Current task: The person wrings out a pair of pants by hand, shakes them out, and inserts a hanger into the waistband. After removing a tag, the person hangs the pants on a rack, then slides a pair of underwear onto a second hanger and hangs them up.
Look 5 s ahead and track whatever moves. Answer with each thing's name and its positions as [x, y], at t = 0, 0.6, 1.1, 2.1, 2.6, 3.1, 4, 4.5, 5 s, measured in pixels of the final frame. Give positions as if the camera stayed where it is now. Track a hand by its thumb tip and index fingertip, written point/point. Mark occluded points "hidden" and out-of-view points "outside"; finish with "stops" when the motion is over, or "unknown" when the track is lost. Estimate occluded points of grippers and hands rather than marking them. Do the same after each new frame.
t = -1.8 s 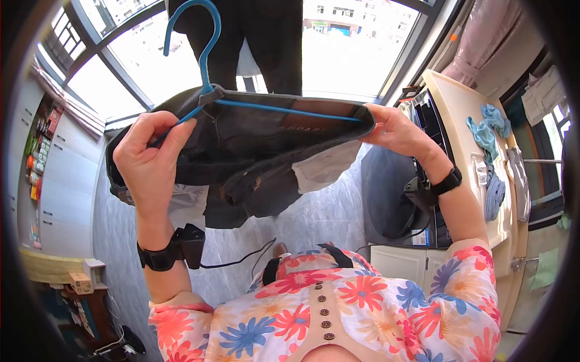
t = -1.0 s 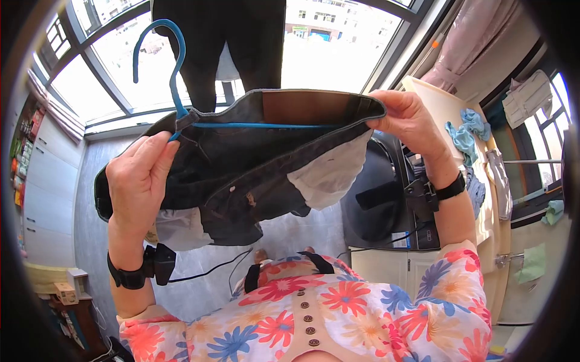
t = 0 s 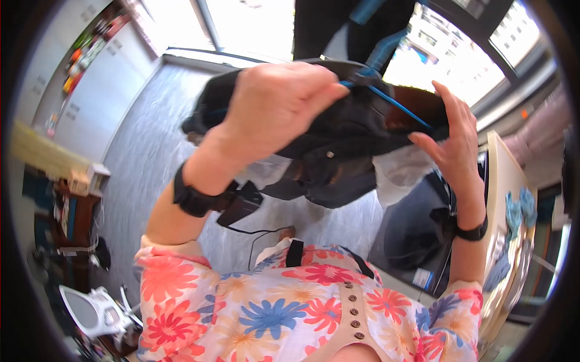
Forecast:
dark inside-out shorts with white pockets: [331, 145] [328, 133] [312, 146] [311, 148] [318, 153] [347, 147] [347, 138] [336, 135] [343, 137]
blue hanger: [364, 79] [391, 84] [392, 96] [423, 109] [418, 117] [419, 112] [352, 50] hidden hidden
left hand: [341, 94]/[325, 90] [287, 138]/[291, 117] [217, 139]/[220, 131] [192, 102]/[214, 117] [227, 86]/[232, 101] [283, 98]/[268, 77] [319, 62]/[311, 55] [270, 13]/[265, 1] [350, 42]/[342, 38]
right hand: [415, 136]/[437, 89] [386, 93]/[388, 100] [389, 110]/[386, 94] [419, 122]/[412, 110] [415, 134]/[411, 117] [416, 128]/[409, 110] [448, 153]/[443, 139] [461, 107]/[455, 94] [405, 76]/[408, 54]

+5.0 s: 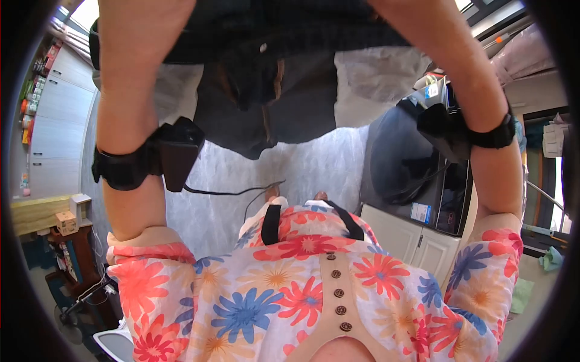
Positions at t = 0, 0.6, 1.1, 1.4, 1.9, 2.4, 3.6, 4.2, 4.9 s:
dark inside-out shorts with white pockets: [272, 72] [272, 57] [281, 51] [285, 45] [284, 24] [277, 9] outside outside outside

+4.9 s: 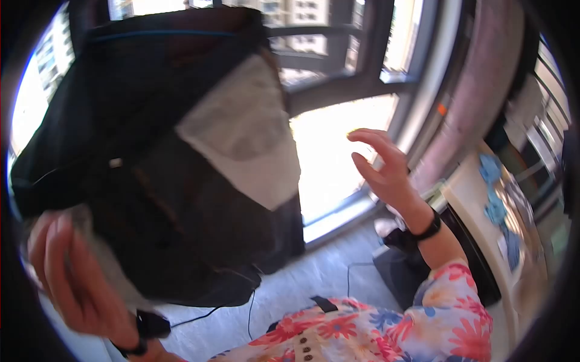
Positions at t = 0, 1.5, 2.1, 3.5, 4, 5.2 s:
light green hanger: hidden [422, 200] [417, 210] [512, 260] [532, 240] [428, 260]
grey-blue underwear: [511, 244] [511, 244] [511, 244] [511, 244] [526, 240] [401, 268]
left hand: [82, 234]/[77, 215] [328, 229]/[328, 229] [314, 241]/[315, 239] [424, 268]/[424, 265] [445, 277]/[444, 275] [306, 333]/[311, 322]
right hand: [356, 157]/[354, 141] [417, 203]/[418, 203] [420, 209]/[420, 208] [520, 254]/[518, 252] [542, 232]/[542, 237] [458, 230]/[451, 235]

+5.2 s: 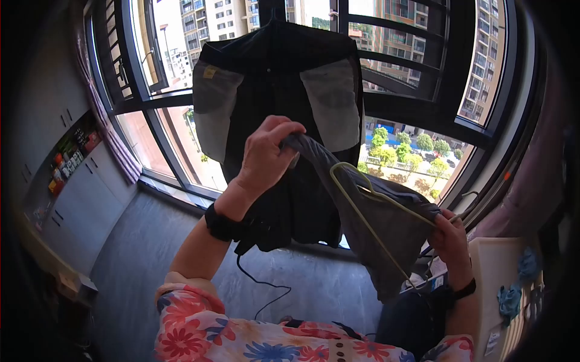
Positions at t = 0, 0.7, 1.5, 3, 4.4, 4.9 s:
light green hanger: [403, 226] [321, 239] [310, 261] [315, 282] [317, 269] [309, 282]
grey-blue underwear: [381, 222] [307, 204] [315, 237] [295, 249] [287, 250] [306, 250]
left hand: [296, 145]/[303, 130] [325, 176]/[336, 168] [315, 207]/[328, 198] [288, 228]/[308, 226] [239, 219]/[262, 202] [272, 240]/[282, 224]
right hand: [438, 215]/[431, 217] [355, 219]/[340, 203] [328, 233]/[326, 237] [335, 271]/[320, 263] [353, 252]/[347, 260] [351, 246]/[343, 254]

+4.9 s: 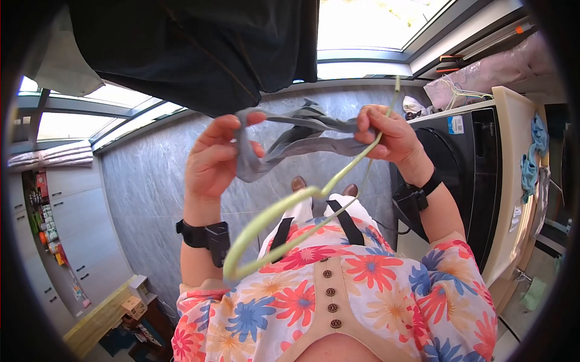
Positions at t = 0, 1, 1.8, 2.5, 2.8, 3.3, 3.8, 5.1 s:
light green hanger: [326, 195] [308, 204] [319, 181] [331, 154] [322, 142] [322, 149] [312, 156] [307, 156]
grey-blue underwear: [299, 140] [301, 152] [305, 159] [290, 148] [287, 137] [291, 147] [290, 153] [303, 165]
left hand: [232, 153]/[235, 118] [308, 159]/[299, 130] [279, 163]/[282, 160] [259, 152]/[257, 142] [255, 165]/[262, 159] [258, 143]/[253, 141] [262, 160]/[267, 152] [226, 168]/[225, 159]
right hand: [373, 108]/[366, 127] [324, 155]/[292, 127] [341, 145]/[316, 127] [347, 131]/[333, 126] [343, 118]/[329, 115] [339, 129]/[325, 130] [325, 137]/[312, 135] [379, 144]/[376, 145]

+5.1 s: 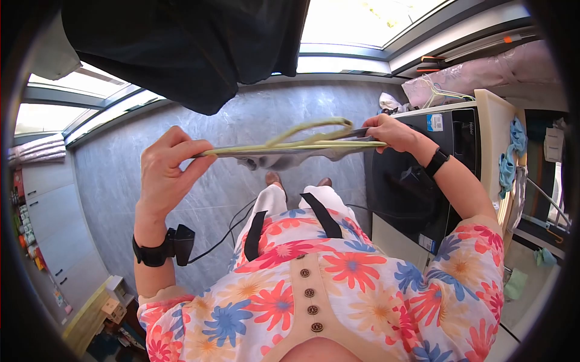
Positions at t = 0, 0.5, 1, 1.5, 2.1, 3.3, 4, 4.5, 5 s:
dark inside-out shorts with white pockets: [177, 45] [177, 45] [177, 45] [177, 45] [177, 45] hidden outside outside outside
light green hanger: [295, 148] [281, 128] [279, 127] [240, 115] [55, 86] [78, 50] hidden outside hidden
grey-blue underwear: [290, 157] [291, 137] [293, 127] [243, 145] [144, 116] [182, 77] outside outside [438, 6]
bunch of black trousers and pale clothes on hangers: hidden hidden hidden hidden hidden outside [365, 2] [366, 16] [441, 63]
left hand: [212, 159]/[211, 149] [193, 156]/[190, 145] [192, 157]/[189, 149] [168, 154]/[164, 145] unknown
right hand: [364, 138]/[361, 139] [372, 112]/[367, 110] [371, 98]/[367, 99] [353, 91]/[345, 68] outside unknown

